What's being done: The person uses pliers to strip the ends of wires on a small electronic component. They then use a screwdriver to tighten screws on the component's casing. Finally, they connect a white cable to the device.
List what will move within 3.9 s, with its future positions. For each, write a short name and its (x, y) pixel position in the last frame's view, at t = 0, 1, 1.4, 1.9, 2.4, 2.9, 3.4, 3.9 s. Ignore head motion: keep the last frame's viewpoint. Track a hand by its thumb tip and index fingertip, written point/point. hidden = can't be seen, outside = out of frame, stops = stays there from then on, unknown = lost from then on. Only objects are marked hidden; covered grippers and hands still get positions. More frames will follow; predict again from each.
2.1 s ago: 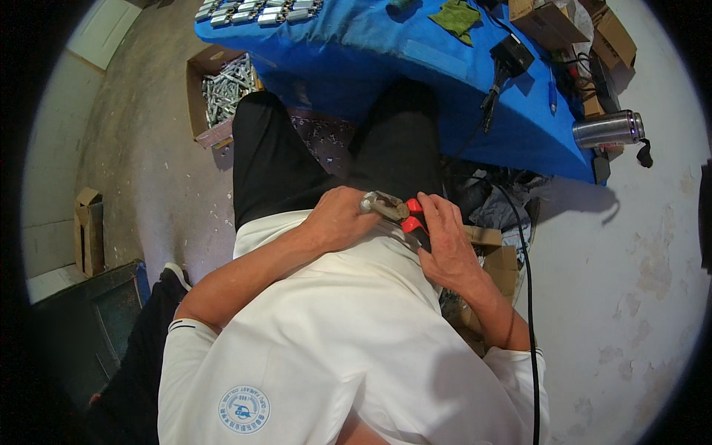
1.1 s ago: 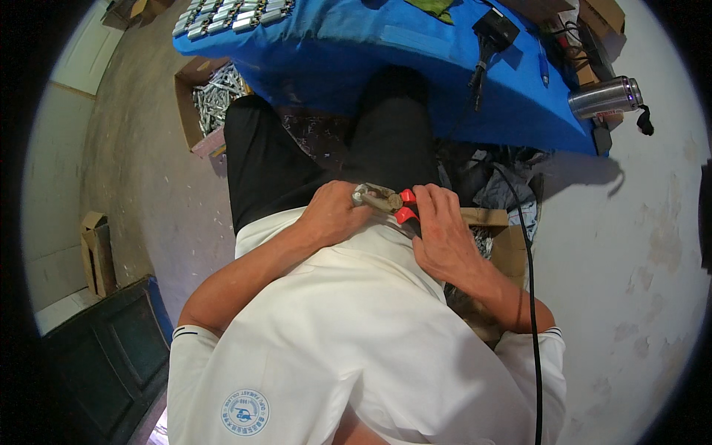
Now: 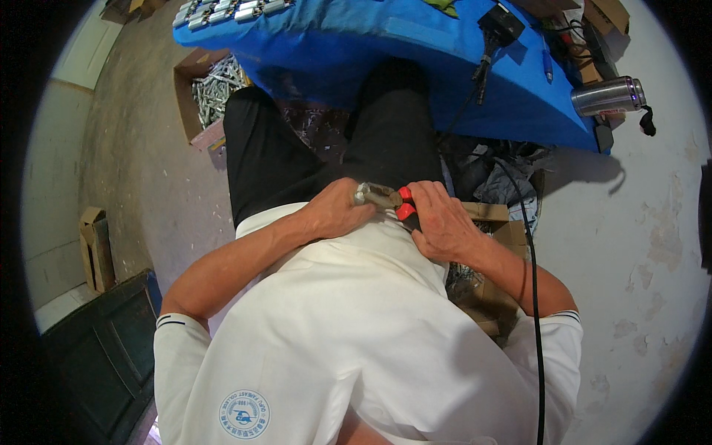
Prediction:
red and black pliers: (403, 202) (402, 198) (402, 196) (405, 196) (399, 197) (392, 200) (405, 193) (438, 116)
small silver motor: (360, 195) (360, 186) (361, 186) (362, 186) (358, 184) (350, 187) (357, 186) (380, 206)
left hand: (369, 208)/(363, 212) (371, 197)/(368, 205) (372, 196)/(371, 203) (373, 199)/(367, 202) (369, 195)/(367, 201) (369, 196)/(367, 205) (375, 193)/(364, 210) (389, 209)/(376, 214)
right hand: (423, 228)/(414, 186) (425, 226)/(417, 181) (425, 224)/(416, 183) (427, 225)/(421, 183) (420, 226)/(414, 188) (410, 226)/(403, 191) (423, 222)/(409, 190) (421, 150)/(422, 128)

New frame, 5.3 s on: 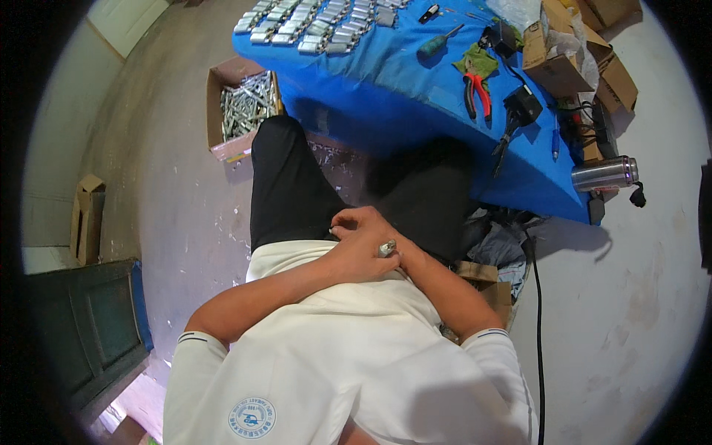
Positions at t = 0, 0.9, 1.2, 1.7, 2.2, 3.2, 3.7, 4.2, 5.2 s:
small silver motor: (386, 249) (381, 241) (371, 229) (377, 236) (399, 165) (388, 33) (385, 26) stops
left hand: (398, 256)/(388, 254) (396, 247)/(383, 259) (389, 234)/(373, 252) (390, 249)/(387, 254) (359, 214)/(350, 231) (308, 150)/(301, 162) (308, 150)/(301, 162) (306, 150)/(298, 162) (312, 158)/(302, 166)
right hand: (337, 234)/(335, 227) (344, 215)/(339, 208) (394, 192)/(386, 183) (383, 236)/(378, 225) (408, 168)/(407, 168) (400, 40)/(401, 39) (392, 39)/(397, 38) (387, 40)/(395, 38) outside

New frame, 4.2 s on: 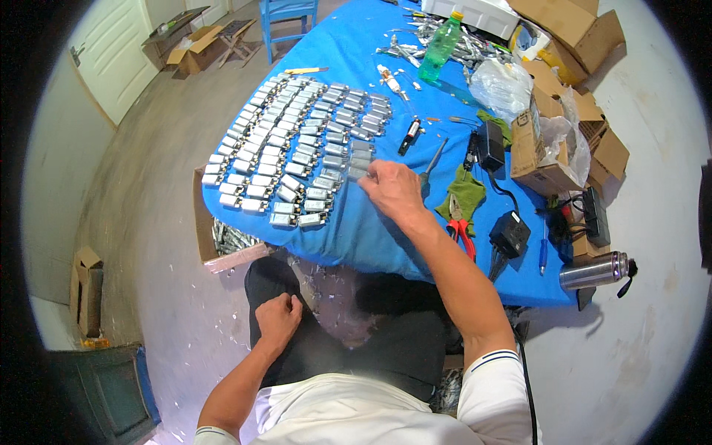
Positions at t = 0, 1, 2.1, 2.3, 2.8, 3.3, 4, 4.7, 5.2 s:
green plastic bottle: (441, 49) (441, 49) (360, 37) (358, 36) (358, 36) (358, 36) (358, 36) hidden hidden
white and silver motor assembly with shaft: hidden (407, 55) (407, 55) (407, 55) (406, 60) (445, 66) (343, 321) (338, 327) (327, 340)
left hand: (295, 297)/(289, 308) (302, 303)/(293, 310) (313, 311)/(306, 311) (306, 319)/(301, 317) (304, 318)/(301, 314) (306, 296)/(302, 298) (357, 330)/(362, 341) (354, 330)/(350, 347) (343, 345)/(338, 360)
right hand: (364, 181)/(373, 174) (436, 84)/(463, 81) (337, 41)/(359, 37) (369, 34)/(389, 30) (411, 71)/(419, 67) (454, 85)/(448, 88) (367, 355)/(363, 344) outside outside

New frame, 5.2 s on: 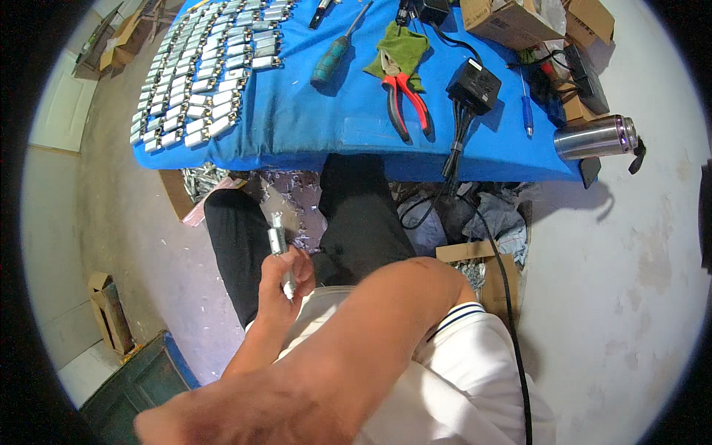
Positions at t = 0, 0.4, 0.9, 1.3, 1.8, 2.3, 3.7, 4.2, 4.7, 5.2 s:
white and silver motor assembly with shaft: (280, 254) (309, 228) (325, 180) (316, 162) (317, 162) (317, 157) (312, 156) (313, 149) stops
teal-handled screwdriver: (339, 47) (339, 47) (339, 47) (339, 47) (334, 45) (362, 71) (400, 109) (419, 206) stops
left hand: (288, 256)/(291, 274) (320, 228)/(318, 245) (338, 181)/(339, 206) (332, 164)/(331, 185) (330, 167)/(324, 183) (326, 166)/(318, 183) (322, 164)/(318, 182) (322, 159)/(315, 177) stops
right hand: (230, 427)/(207, 420) (392, 97)/(395, 91) (402, 116)/(428, 94) (384, 124)/(392, 112) (296, 77)/(317, 52) (367, 85)/(371, 72) (408, 138)/(409, 113) (436, 228)/(434, 199) stops

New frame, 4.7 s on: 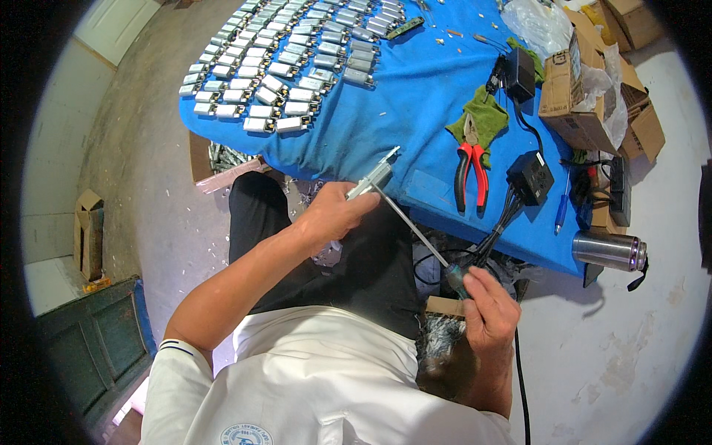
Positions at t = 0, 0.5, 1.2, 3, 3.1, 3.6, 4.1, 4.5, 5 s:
teal-handled screwdriver: (453, 271) (455, 272) (461, 271) (447, 261) (447, 260) (462, 267) (456, 264) (442, 272) (421, 278)
right hand: (462, 298)/(469, 276) (464, 301)/(471, 277) (470, 300)/(474, 275) (457, 288)/(454, 268) (457, 289)/(452, 269) (472, 291)/(472, 271) (463, 284)/(462, 258) (460, 285)/(450, 264) (429, 298)/(429, 272)

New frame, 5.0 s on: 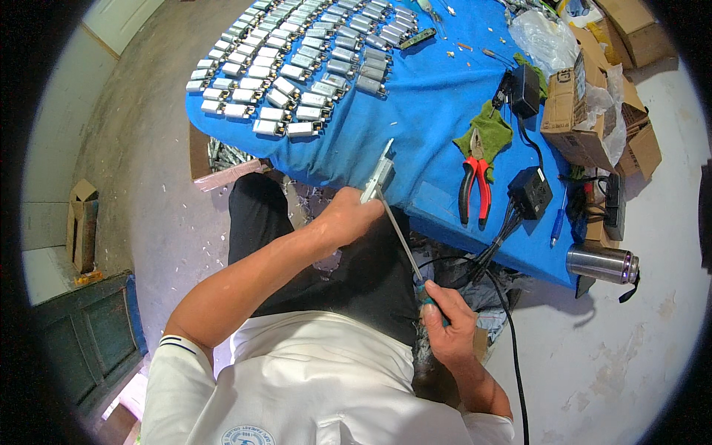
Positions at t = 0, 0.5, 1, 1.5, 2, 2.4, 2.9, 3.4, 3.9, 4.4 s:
teal-handled screwdriver: (422, 286) (421, 280) (430, 275) stops
left hand: (380, 205)/(367, 220) (381, 203)/(368, 217) (377, 201)/(366, 218) (374, 204)/(364, 219) (375, 202)/(362, 218) (374, 202)/(363, 219) (370, 203)/(357, 219) (370, 201)/(357, 219) (368, 202)/(356, 218) (365, 201)/(351, 218)
right hand: (429, 306)/(430, 281) (425, 307)/(427, 276) (438, 295)/(435, 266) (443, 293)/(437, 268) (444, 291)/(437, 266) (431, 298)/(435, 267) (440, 290)/(434, 265) (438, 289)/(435, 263) (440, 289)/(435, 262) (434, 290)/(435, 263)

